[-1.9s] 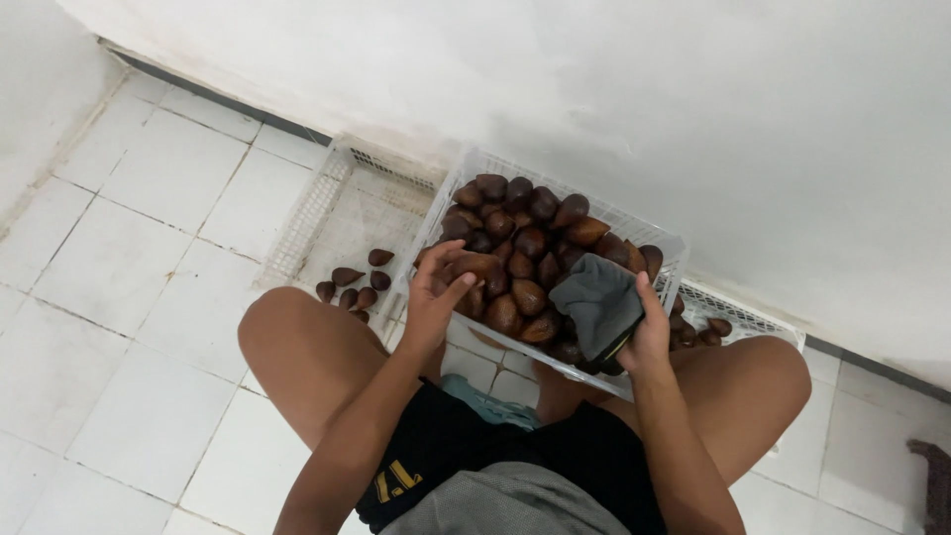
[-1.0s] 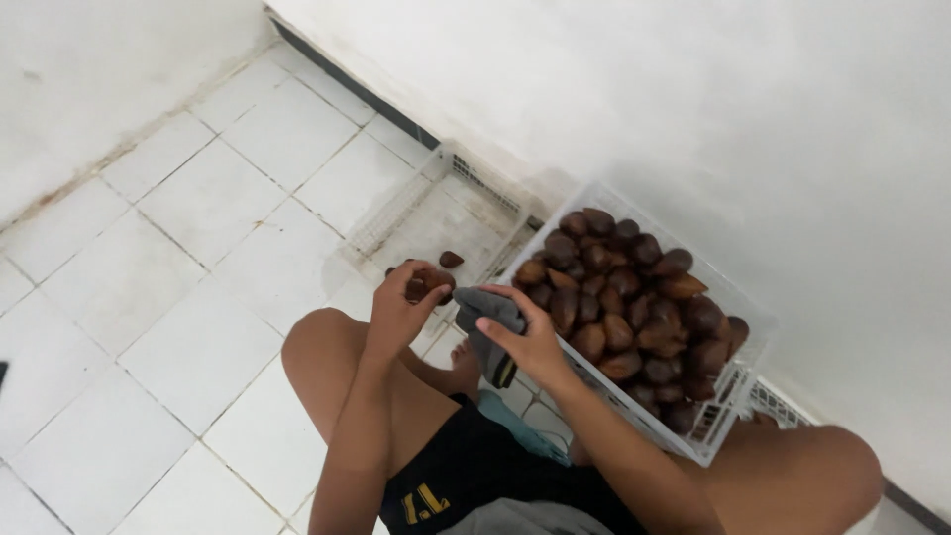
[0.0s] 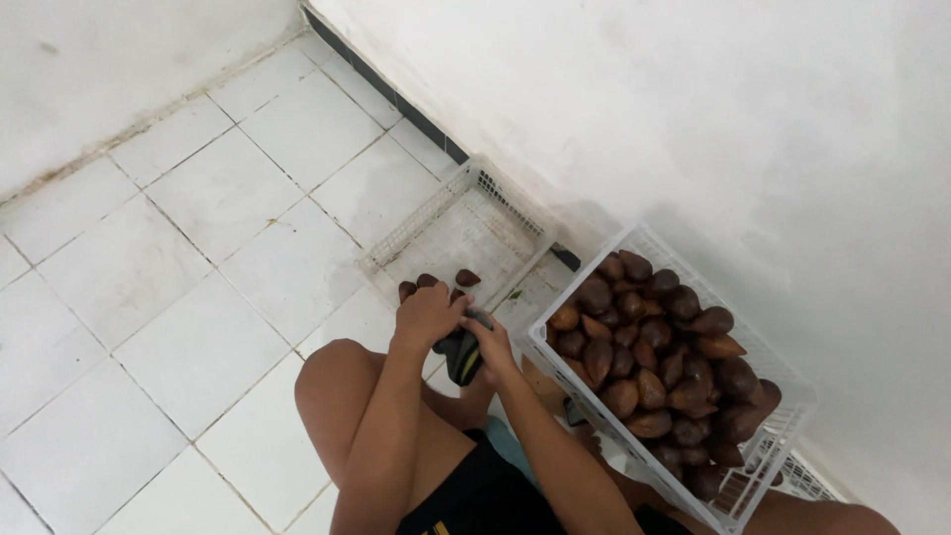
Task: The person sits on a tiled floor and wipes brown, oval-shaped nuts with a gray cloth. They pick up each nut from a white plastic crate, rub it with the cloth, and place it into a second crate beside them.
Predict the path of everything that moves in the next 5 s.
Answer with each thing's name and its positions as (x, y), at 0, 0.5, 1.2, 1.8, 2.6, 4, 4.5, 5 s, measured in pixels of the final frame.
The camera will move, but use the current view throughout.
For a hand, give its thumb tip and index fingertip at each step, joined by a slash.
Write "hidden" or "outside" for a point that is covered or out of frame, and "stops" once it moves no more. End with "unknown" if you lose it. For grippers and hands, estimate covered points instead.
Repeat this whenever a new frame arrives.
gray cloth: (464, 349) (462, 362) hidden hidden (449, 211) (823, 425) (808, 423) (809, 423)
light brown oval nut: (463, 329) (461, 331) hidden hidden (444, 290) hidden hidden hidden
left hand: (470, 299)/(447, 304) (443, 241)/(421, 226) (480, 231)/(465, 215) (478, 221)/(462, 206) (417, 214)/(406, 198) (638, 339)/(653, 332) (653, 350)/(655, 347) (669, 355)/(646, 357)
right hand: (453, 315)/(461, 307) (463, 324)/(470, 335) (437, 298)/(445, 311) (444, 301)/(446, 313) (463, 204)/(487, 176) (858, 422)/(869, 404) (853, 426)/(856, 409) (851, 426)/(853, 411)

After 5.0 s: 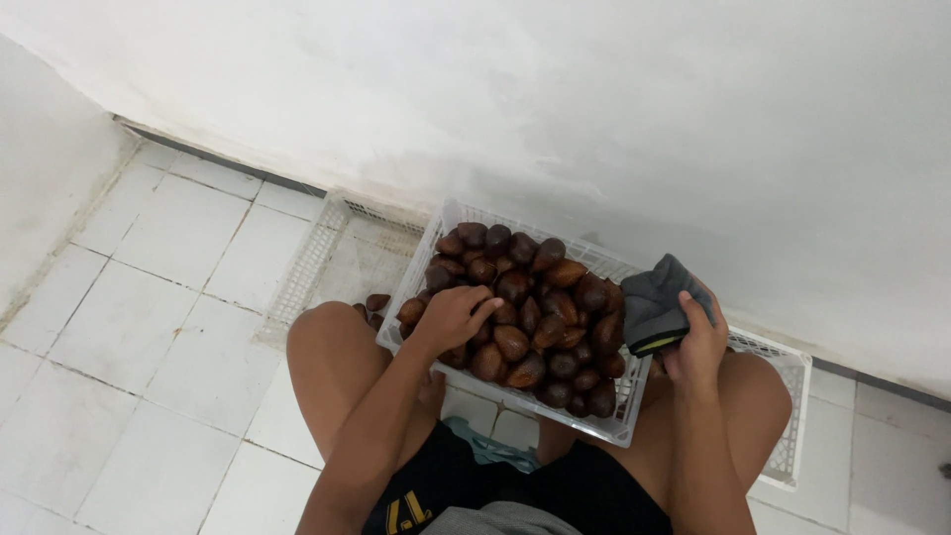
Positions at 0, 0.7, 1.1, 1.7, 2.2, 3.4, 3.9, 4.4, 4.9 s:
gray cloth: (658, 305) (660, 307) (663, 310) (661, 309) (665, 309) (552, 327) (559, 326) (573, 324) (592, 315)
dark brown oval nut: hidden hidden (462, 312) (475, 318) (458, 289) (507, 317) (511, 325) (507, 319) (494, 304)
left hand: (499, 302)/(488, 311) (493, 307)/(492, 305) (481, 320)/(479, 303) (479, 329)/(480, 304) (456, 282)/(458, 266) (514, 337)/(503, 295) (519, 344)/(506, 302) (507, 335)/(497, 291) (483, 314)/(496, 282)
right hand: (687, 292)/(689, 277) (687, 293)/(689, 280) (690, 298)/(691, 285) (689, 296)/(693, 287) (694, 299)/(697, 286) (552, 344)/(563, 300) (555, 353)/(572, 311) (622, 320)/(604, 291) (652, 300)/(621, 291)

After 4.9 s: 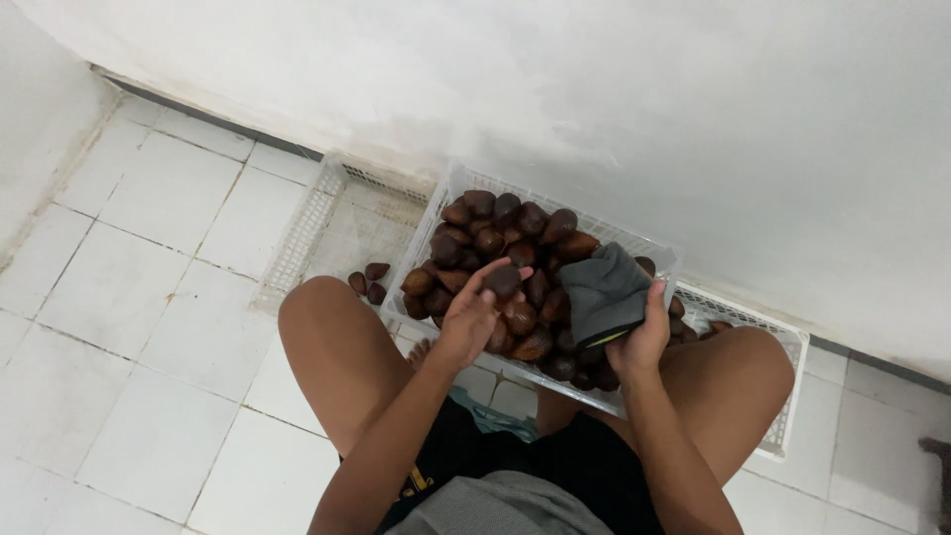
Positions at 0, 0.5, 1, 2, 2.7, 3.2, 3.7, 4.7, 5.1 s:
gray cloth: (603, 294) (621, 287) (643, 254) (622, 289) (594, 282) (627, 279) (636, 283) (576, 288) (571, 294)
dark brown oval nut: (502, 281) (507, 273) (543, 258) (557, 274) (551, 272) (562, 283) (565, 286) (541, 282) (529, 277)
left hand: (493, 291)/(507, 259) (497, 276)/(504, 241) (546, 275)/(539, 232) (565, 288)/(541, 266) (570, 286)/(549, 254) (569, 295)/(539, 274) (566, 295)/(551, 257) (551, 294)/(542, 261) (537, 288)/(526, 264)
right hand: (667, 281)/(635, 270) (683, 276)/(647, 259) (677, 245)/(686, 220) (644, 300)/(648, 256) (581, 310)/(586, 280) (634, 295)/(628, 265) (642, 295)/(640, 258) (574, 306)/(583, 270) (569, 317)/(577, 279)

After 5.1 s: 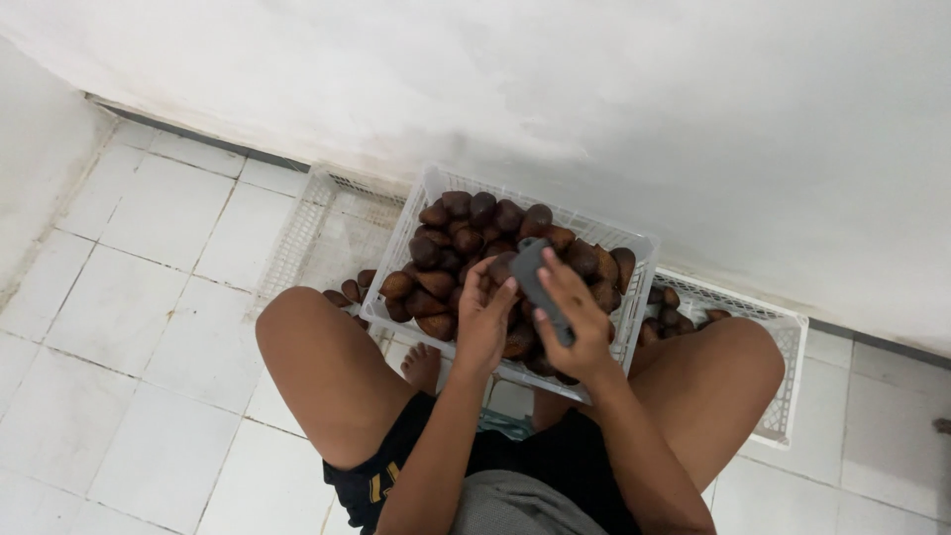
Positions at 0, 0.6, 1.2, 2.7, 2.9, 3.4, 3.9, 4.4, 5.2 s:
gray cloth: (538, 284) (540, 284) (556, 286) (564, 281) (536, 281) (575, 281) (581, 282) (558, 292) (571, 298)
dark brown oval nut: (504, 270) (509, 272) (521, 268) (522, 280) (513, 286) (528, 280) (524, 279) (547, 305) (559, 307)
left hand: (511, 281)/(500, 258) (518, 286)/(508, 254) (528, 283)/(505, 251) (506, 283)/(508, 263) (535, 297)/(516, 264) (521, 292)/(516, 258) (514, 285)/(516, 263) (553, 324)/(546, 290) (565, 325)/(560, 292)
right hand: (539, 307)/(542, 268) (542, 310)/(552, 265) (573, 281)/(571, 243) (579, 284)/(579, 243) (539, 303)/(538, 264) (603, 269)/(600, 239) (610, 275)/(607, 241) (561, 279)/(548, 258) (582, 272)/(561, 258)

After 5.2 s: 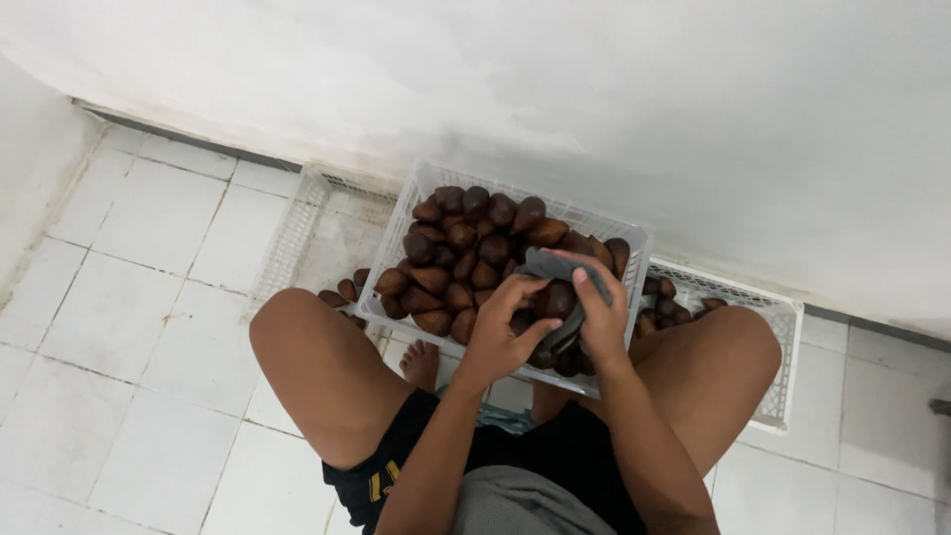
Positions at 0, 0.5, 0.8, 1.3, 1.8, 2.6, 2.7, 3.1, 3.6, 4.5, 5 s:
gray cloth: (566, 290) (538, 279) (573, 297) (584, 279) (555, 287) (562, 292) (565, 293) (556, 285) (606, 276) (551, 277) (578, 284)
dark brown oval nut: (554, 299) (517, 283) (553, 294) (537, 277) (529, 299) (548, 308) (553, 309) (547, 308) (547, 290) (552, 302) (546, 291)
left hand: (561, 317)/(554, 284) (531, 296)/(518, 266) (559, 317)/(541, 283) (549, 297)/(516, 267) (551, 299)/(541, 296) (558, 318)/(572, 306) (560, 320)/(574, 309) (554, 314)/(570, 300) (552, 312)/(529, 272) (567, 312)/(550, 292) (557, 312)/(526, 279)
right hand: (576, 263)/(554, 250) (530, 306)/(542, 259) (596, 261)/(565, 261) (628, 256)/(605, 250) (553, 298)/(551, 267) (606, 281)/(560, 269) (617, 261)/(568, 281) (593, 297)/(554, 259) (662, 272)/(616, 253) (583, 276)/(557, 276) (622, 235)/(566, 250)

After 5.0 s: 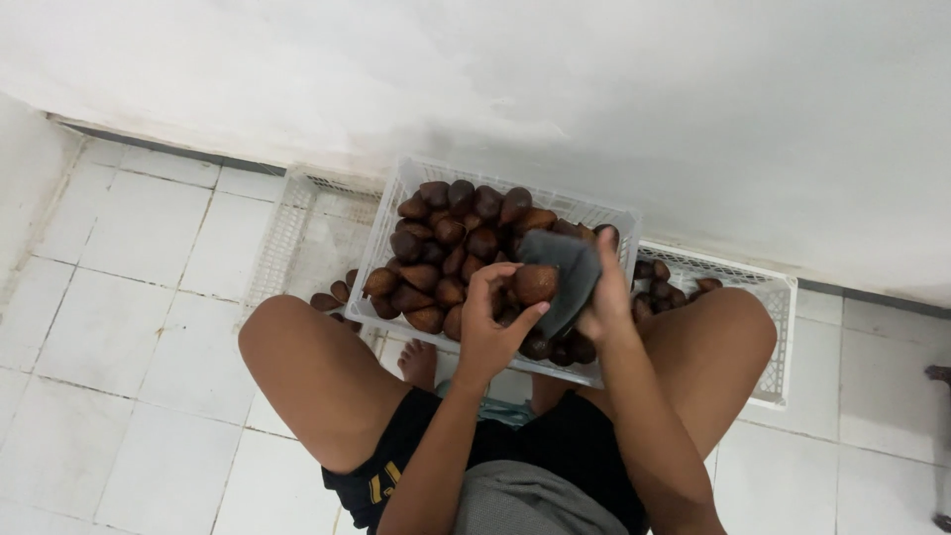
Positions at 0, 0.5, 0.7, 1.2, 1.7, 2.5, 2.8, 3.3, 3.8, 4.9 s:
gray cloth: (566, 273) (580, 263) (556, 275) (556, 272) (565, 254) (570, 267) (532, 271) (585, 263) (582, 271) (567, 264)
dark brown oval nut: (533, 282) (544, 290) (542, 285) (550, 296) (537, 286) (548, 287) (531, 281) (531, 282) (513, 280) (501, 285)
left hand: (545, 304)/(512, 271) (559, 312)/(542, 277) (544, 301)/(540, 275) (556, 307)/(551, 284) (550, 301)/(534, 277) (547, 307)/(540, 287) (532, 302)/(532, 285) (519, 303)/(512, 282) (495, 292)/(500, 259) (499, 295)/(492, 261)
right hand: (607, 222)/(552, 240) (631, 219)/(586, 246) (599, 236)/(543, 231) (604, 246)/(556, 259) (607, 283)/(569, 250) (614, 223)/(565, 242) (567, 243)/(537, 248) (656, 257)/(604, 234) (645, 268)/(601, 250) (620, 242)/(584, 229)

